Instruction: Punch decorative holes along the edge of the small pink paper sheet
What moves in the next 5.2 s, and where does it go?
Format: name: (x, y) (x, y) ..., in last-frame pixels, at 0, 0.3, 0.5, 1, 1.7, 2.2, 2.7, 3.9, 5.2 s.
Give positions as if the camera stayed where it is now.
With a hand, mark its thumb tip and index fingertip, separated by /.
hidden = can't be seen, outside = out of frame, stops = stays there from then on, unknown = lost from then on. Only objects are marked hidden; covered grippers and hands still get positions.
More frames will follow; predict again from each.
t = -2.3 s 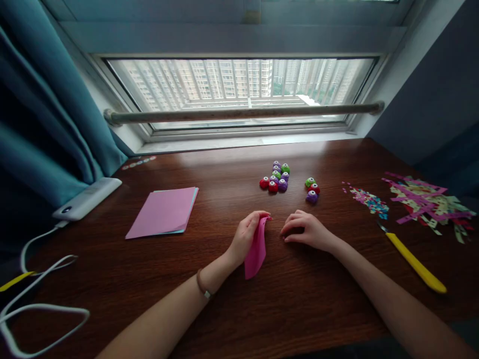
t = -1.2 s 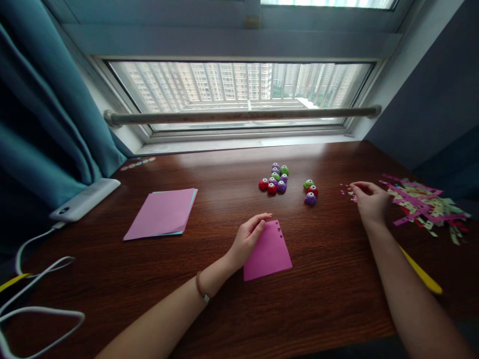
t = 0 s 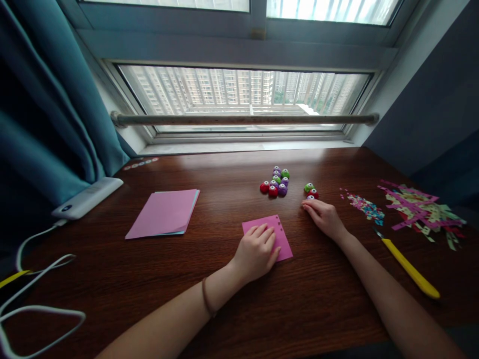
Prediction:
purple craft punch: (285, 182) (285, 182) (285, 182) (285, 182) (285, 182) (286, 185) (288, 191) (294, 218) (293, 224)
left hand: (279, 249)/(278, 236) (280, 249)/(279, 231) (282, 250)/(275, 220) stops
right hand: (306, 208)/(301, 206) (305, 208)/(301, 201) (305, 208)/(301, 202) (286, 205)/(278, 197) (290, 190)/(292, 176) (294, 193)/(287, 178) (291, 197)/(286, 188) (293, 226)/(295, 216) (292, 230)/(292, 220)

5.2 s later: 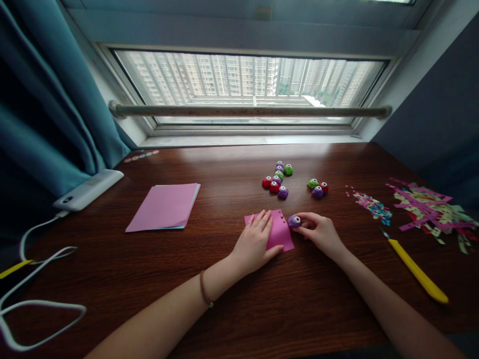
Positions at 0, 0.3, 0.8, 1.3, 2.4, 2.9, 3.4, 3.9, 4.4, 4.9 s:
purple craft punch: (295, 221) (294, 221) (294, 220) (293, 220) (289, 229) (288, 230) (289, 231) (289, 231) hidden hidden
right hand: (294, 228)/(294, 217) (294, 229)/(293, 218) (293, 227)/(293, 219) (293, 228)/(294, 217) (292, 235)/(289, 228) (292, 236)/(287, 227) (292, 237)/(287, 229) (293, 221)/(292, 206) (290, 225)/(288, 210) (290, 224)/(287, 211)

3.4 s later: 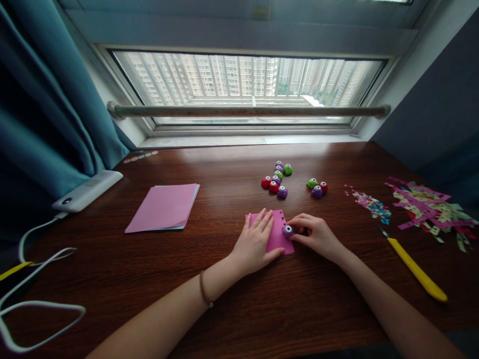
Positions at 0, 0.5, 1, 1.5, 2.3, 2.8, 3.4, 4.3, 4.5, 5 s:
purple craft punch: (288, 230) (288, 230) hidden hidden hidden (288, 229) (298, 218) (308, 205) stops
left hand: (283, 251)/(277, 217) (287, 254)/(285, 218) (288, 260)/(294, 228) (290, 259)/(294, 228) (289, 262)/(294, 228) (285, 252)/(287, 220) unknown
right hand: (291, 237)/(287, 228) (292, 221)/(292, 206) (290, 224)/(287, 209) (289, 224)/(286, 210) (289, 224)/(287, 211) (287, 231)/(287, 212) (300, 223)/(298, 213) (290, 232)/(289, 233) (290, 231)/(289, 233) (326, 199)/(328, 199)

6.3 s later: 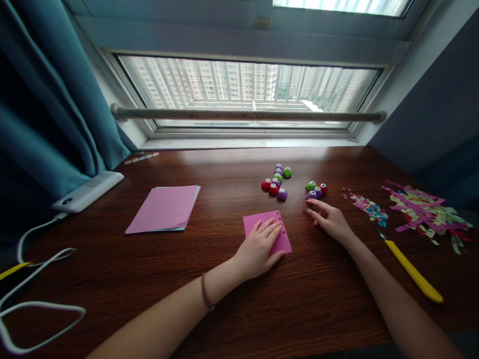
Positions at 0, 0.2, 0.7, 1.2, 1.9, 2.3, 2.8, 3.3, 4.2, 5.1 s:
purple craft punch: (281, 194) (281, 194) (281, 195) (293, 220) (292, 231) (293, 231) (292, 233) (291, 235) (287, 238) hidden
right hand: (309, 211)/(308, 202) (307, 212)/(306, 201) (284, 202)/(285, 189) (295, 226)/(294, 216) (296, 237)/(293, 227) (296, 237)/(295, 228) (294, 241)/(294, 230) (297, 242)/(289, 232) (293, 234)/(290, 219) (288, 232)/(284, 216)

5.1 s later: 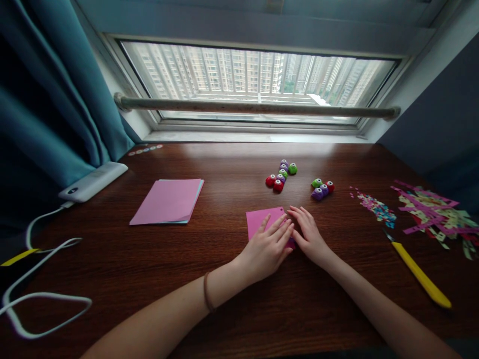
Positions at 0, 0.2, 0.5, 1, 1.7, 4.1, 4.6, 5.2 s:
purple craft punch: hidden hidden hidden hidden (292, 236) (313, 206) stops
left hand: (291, 249)/(295, 229) (291, 249)/(296, 229) (290, 249)/(296, 230) (291, 252)/(295, 230) (286, 251)/(286, 222) stops
right hand: (292, 229)/(288, 213) (293, 229)/(286, 214) (292, 229)/(286, 216) (291, 229)/(285, 217) (293, 241)/(289, 230) unknown

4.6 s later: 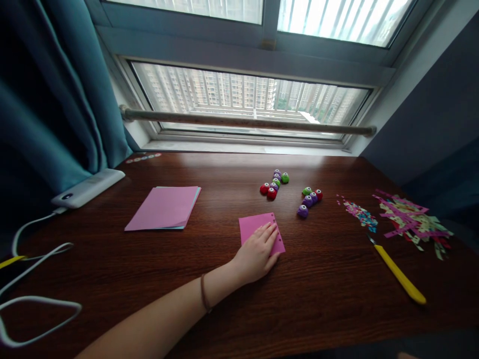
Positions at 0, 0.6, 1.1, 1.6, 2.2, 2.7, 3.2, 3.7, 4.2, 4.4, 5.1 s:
green craft punch: (284, 177) (284, 177) (284, 177) (284, 177) (288, 226) (290, 237) (290, 238) (288, 240) (284, 244) stops

